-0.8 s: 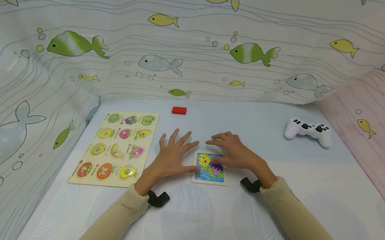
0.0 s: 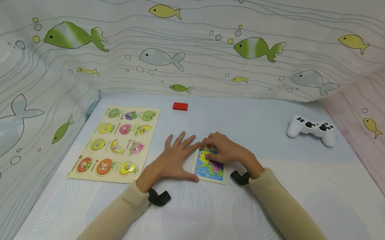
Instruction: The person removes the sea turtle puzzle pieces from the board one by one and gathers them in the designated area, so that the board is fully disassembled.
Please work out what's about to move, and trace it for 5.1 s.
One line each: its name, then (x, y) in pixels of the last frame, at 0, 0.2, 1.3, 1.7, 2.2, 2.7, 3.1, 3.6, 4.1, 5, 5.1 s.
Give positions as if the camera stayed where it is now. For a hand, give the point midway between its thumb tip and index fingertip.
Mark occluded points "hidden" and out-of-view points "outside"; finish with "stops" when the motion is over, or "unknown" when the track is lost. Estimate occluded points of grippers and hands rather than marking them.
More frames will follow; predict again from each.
yellow and blue corner jigsaw piece: (203, 154) (203, 154) (204, 154) (204, 154) (204, 153) (203, 153) (204, 153) (204, 152) (207, 147) (213, 131) (212, 131)
right hand: (200, 155) (200, 154) (200, 155) (200, 155) (200, 155) (199, 154) (199, 153) (199, 151) (203, 145) (208, 128) (208, 128)

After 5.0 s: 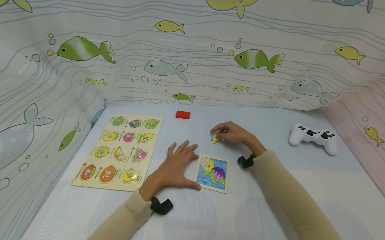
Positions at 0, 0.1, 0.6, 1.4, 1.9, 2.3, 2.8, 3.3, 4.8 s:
yellow and blue corner jigsaw piece: (215, 139) (214, 138) (216, 134) (215, 125) stops
right hand: (210, 135) (210, 136) (210, 135) (210, 125) (211, 120) (222, 131) (222, 137) (221, 141) (208, 158)

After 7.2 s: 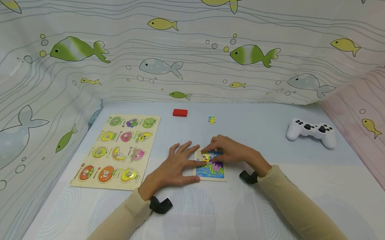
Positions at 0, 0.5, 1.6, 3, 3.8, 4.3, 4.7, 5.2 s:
blue and yellow edge jigsaw piece: (208, 156) (209, 155) (226, 128) (226, 120) stops
right hand: (203, 158) (205, 156) (223, 130) (223, 120) (227, 119) (228, 126) (227, 133) (224, 142)

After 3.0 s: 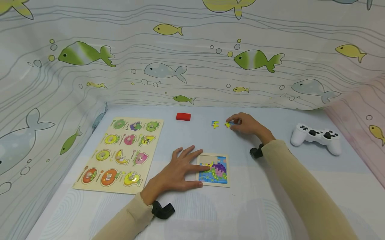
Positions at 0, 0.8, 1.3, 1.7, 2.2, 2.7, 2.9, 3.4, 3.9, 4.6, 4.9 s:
right hand: (226, 125) (230, 123) (231, 131) (231, 138) (228, 146) (220, 159) (217, 165) (218, 166) (218, 166) stops

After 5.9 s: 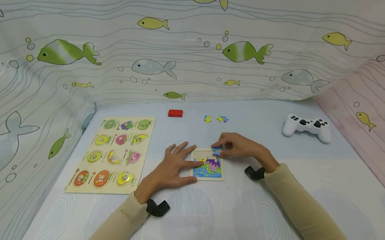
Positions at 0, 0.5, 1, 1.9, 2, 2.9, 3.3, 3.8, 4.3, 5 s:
blue and purple corner jigsaw piece: (217, 153) (221, 143) (231, 136) (241, 125) (241, 124) (240, 118) stops
right hand: (213, 153) (218, 145) (229, 136) (238, 125) (238, 124) (237, 118) (236, 118) (236, 116) (236, 119) (214, 143)

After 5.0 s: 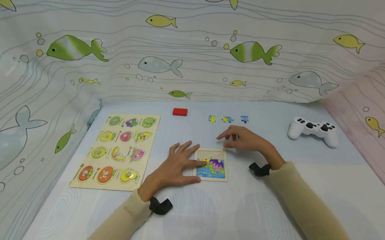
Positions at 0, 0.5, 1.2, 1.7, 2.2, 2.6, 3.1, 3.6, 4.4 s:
blue jigsaw piece with yellow patch: hidden (202, 164) (202, 164) (202, 164) (202, 164) (202, 164) (202, 163) (202, 160) (216, 142)
left hand: (200, 172) (197, 174) (197, 163) stops
right hand: (218, 144) (205, 160) (203, 164) (203, 164) (203, 164) (202, 164) (200, 164) (199, 161) (214, 142)

